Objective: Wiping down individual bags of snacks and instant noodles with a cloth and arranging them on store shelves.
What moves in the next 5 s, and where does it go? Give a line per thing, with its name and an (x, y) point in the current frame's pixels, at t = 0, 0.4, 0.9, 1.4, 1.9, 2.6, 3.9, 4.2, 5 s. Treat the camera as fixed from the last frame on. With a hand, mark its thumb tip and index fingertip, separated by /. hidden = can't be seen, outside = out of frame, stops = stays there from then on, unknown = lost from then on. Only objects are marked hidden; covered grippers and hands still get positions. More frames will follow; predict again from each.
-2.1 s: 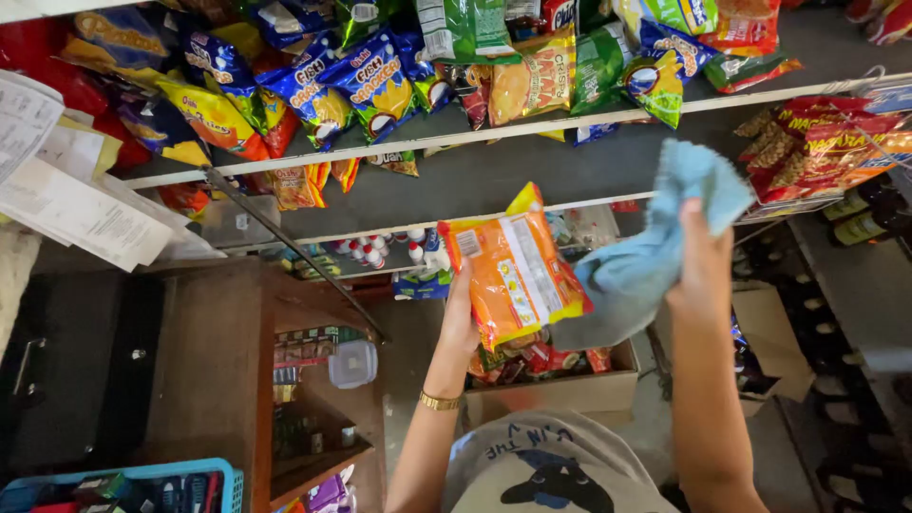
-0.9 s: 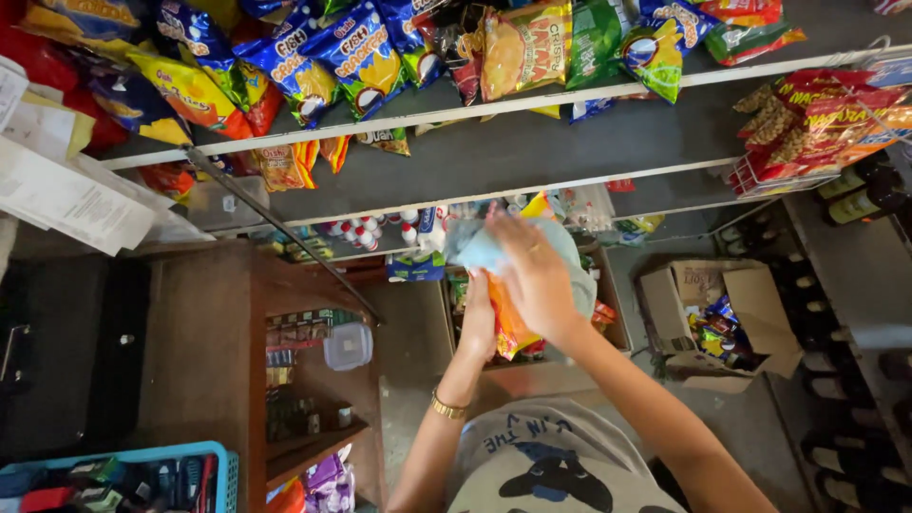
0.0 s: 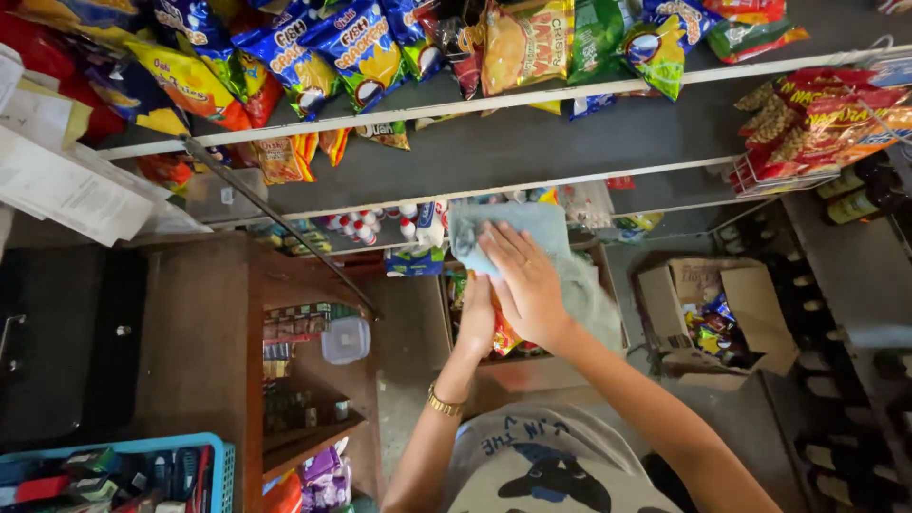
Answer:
light blue cloth: (530, 249) (558, 248) (516, 268) (581, 224) (502, 250) (492, 245) (570, 263) (573, 243) (497, 238)
yellow and orange Xtra Big noodle pack: (502, 285) (500, 263) (497, 227) (475, 249) (474, 283) (463, 276) (485, 264) (492, 263) (482, 272)
left hand: (480, 272)/(492, 255) (446, 261)/(468, 245) (450, 251)/(465, 227) (424, 247)/(457, 229) (435, 267)/(461, 250) (428, 271)/(447, 252) (453, 269)/(469, 260) (462, 266)/(475, 251) (463, 269)/(462, 247)
right hand: (496, 268)/(489, 230) (565, 237)/(574, 212) (483, 297)/(466, 255) (612, 215)/(616, 188) (490, 217)/(491, 174) (492, 224)/(490, 189) (591, 216)/(590, 207) (565, 239)/(576, 211) (511, 273)/(511, 229)

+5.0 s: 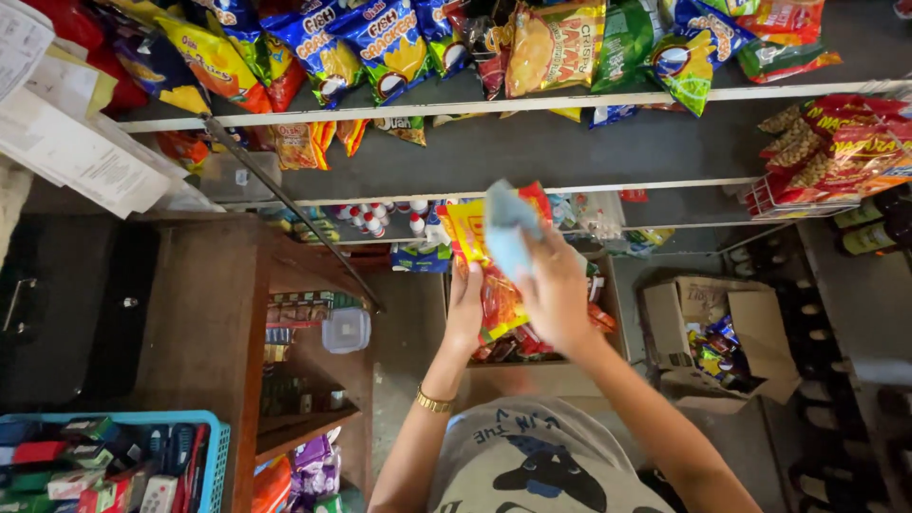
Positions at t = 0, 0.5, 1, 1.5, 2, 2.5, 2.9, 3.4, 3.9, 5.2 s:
light blue cloth: (510, 235) (558, 234) (544, 315) (599, 290) (555, 291) (567, 169) (483, 13) outside outside outside
yellow and orange Xtra Big noodle pack: (492, 268) (489, 246) (485, 213) (524, 216) (495, 221) (426, 51) outside outside outside outside
left hand: (473, 264)/(473, 243) (456, 257)/(463, 241) (461, 242)/(451, 212) (466, 243)/(480, 223) (475, 249)/(473, 221) (347, 82)/(353, 69) outside outside outside outside
right hand: (522, 271)/(525, 227) (565, 234)/(564, 199) (543, 246)/(544, 248) (606, 197)/(617, 198) (557, 202)/(567, 197) (515, 60)/(512, 43) outside outside outside outside

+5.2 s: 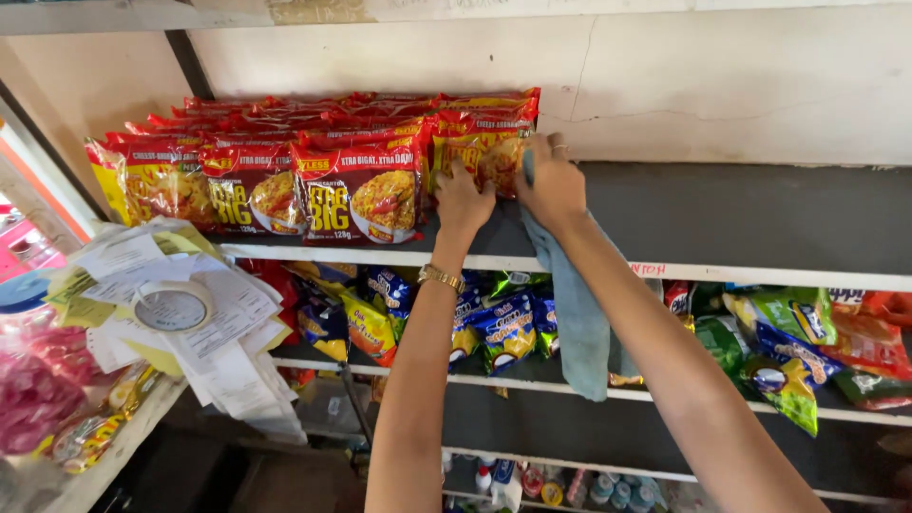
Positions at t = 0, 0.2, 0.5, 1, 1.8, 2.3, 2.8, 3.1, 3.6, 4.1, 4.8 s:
light blue cloth: (577, 299) (569, 296) (595, 405) outside outside outside outside outside outside outside outside
left hand: (492, 185)/(453, 157) (504, 190)/(484, 164) (617, 372)/(606, 350) outside outside outside outside outside outside outside outside
right hand: (518, 180)/(526, 143) (546, 180)/(566, 169) (635, 348)/(649, 354) outside outside outside outside outside outside outside outside

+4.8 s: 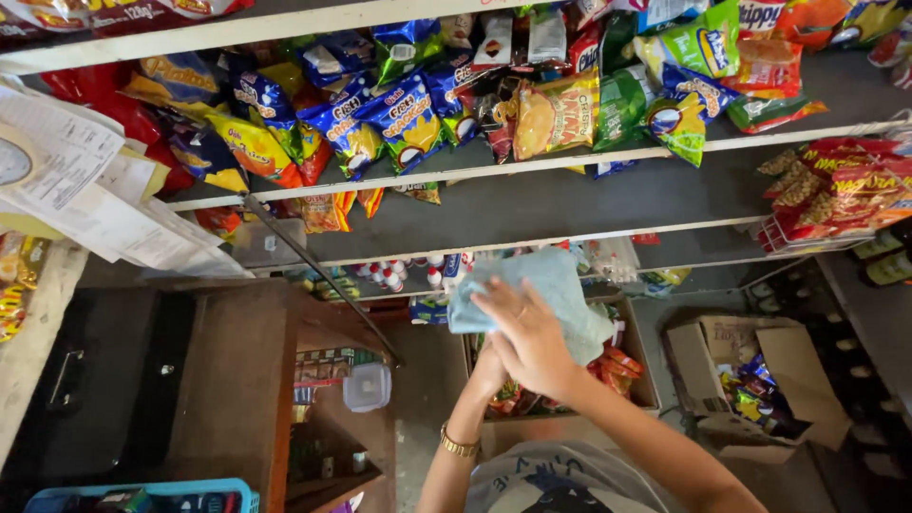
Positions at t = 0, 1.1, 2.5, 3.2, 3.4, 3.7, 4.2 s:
light blue cloth: (534, 299) (625, 260) (546, 287) (536, 293) (547, 302) (542, 326) (564, 284)
green Xtra Big noodle pack: hidden (501, 288) (516, 289) (518, 290) (514, 325) (505, 301) (544, 279)
left hand: (510, 327)/(513, 304) (452, 295)/(484, 277) (485, 306)/(499, 284) (490, 311)/(503, 292) (492, 311)/(507, 295) (470, 300)/(494, 285) (549, 326)/(534, 287)
right hand: (495, 330)/(477, 296) (643, 236)/(649, 205) (490, 328)/(473, 279) (503, 352)/(495, 303) (510, 312)/(500, 269) (556, 285)/(548, 300) (542, 309)/(546, 273)

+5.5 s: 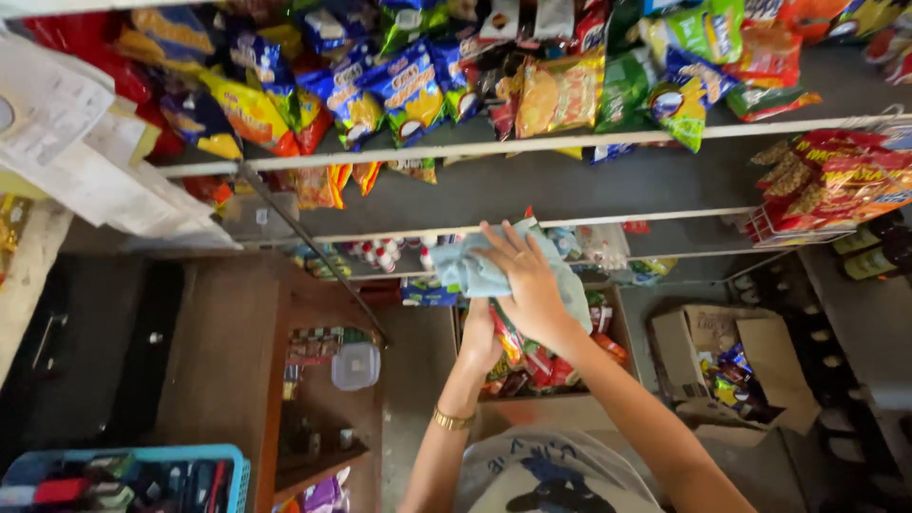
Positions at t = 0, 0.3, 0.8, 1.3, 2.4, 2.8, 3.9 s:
light blue cloth: (510, 271) (516, 255) (525, 276) (571, 241) (540, 284) (518, 277) (544, 280)
green Xtra Big noodle pack: (504, 299) (484, 286) (512, 320) (514, 316) (514, 294) (493, 251) (506, 316)
left hand: (482, 284)/(496, 265) (449, 278)/(481, 261) (483, 299)/(506, 287) (468, 302)/(500, 296) (485, 279)/(521, 275) (452, 268)/(482, 255) (482, 297)/(509, 284)
right hand: (497, 290)/(473, 255) (535, 288)/(530, 238) (508, 283)/(490, 243) (587, 247)/(576, 222) (509, 245)/(513, 214) (499, 343)/(477, 310) (503, 310)/(507, 274)

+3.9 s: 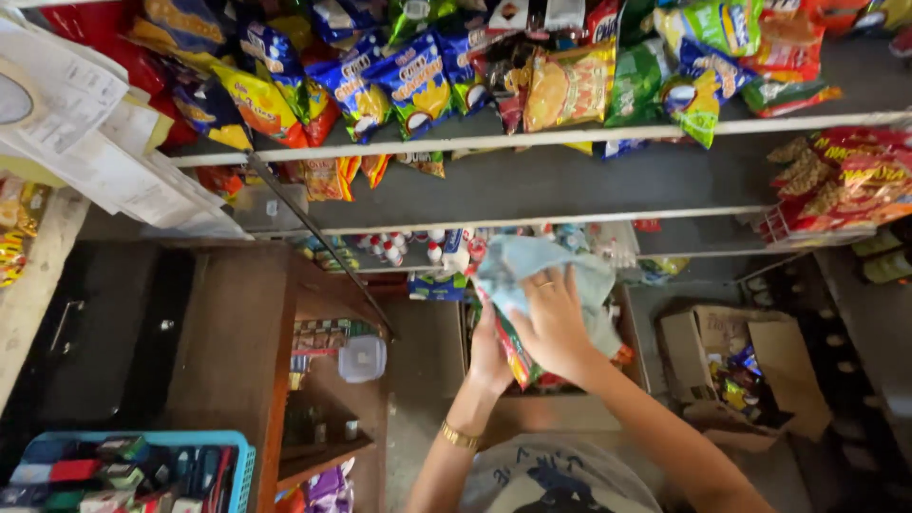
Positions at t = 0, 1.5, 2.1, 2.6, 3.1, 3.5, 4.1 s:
light blue cloth: (549, 285) (511, 314) (559, 307) (571, 320) (550, 295) (571, 283) (563, 322)
green Xtra Big noodle pack: (510, 321) (479, 312) (559, 258) (521, 274) (543, 238) (489, 273) (507, 234)
left hand: (485, 301)/(513, 288) (449, 300)/(477, 284) (472, 298)/(451, 254) (484, 279)/(490, 262) (474, 285)/(485, 258) (444, 284)/(454, 270) (444, 256)/(446, 255)
right hand: (506, 315)/(511, 278) (515, 325)/(506, 301) (589, 272)/(599, 253) (614, 250)/(624, 248) (483, 320)/(459, 262) (586, 223)/(578, 181) (563, 208)/(575, 214)

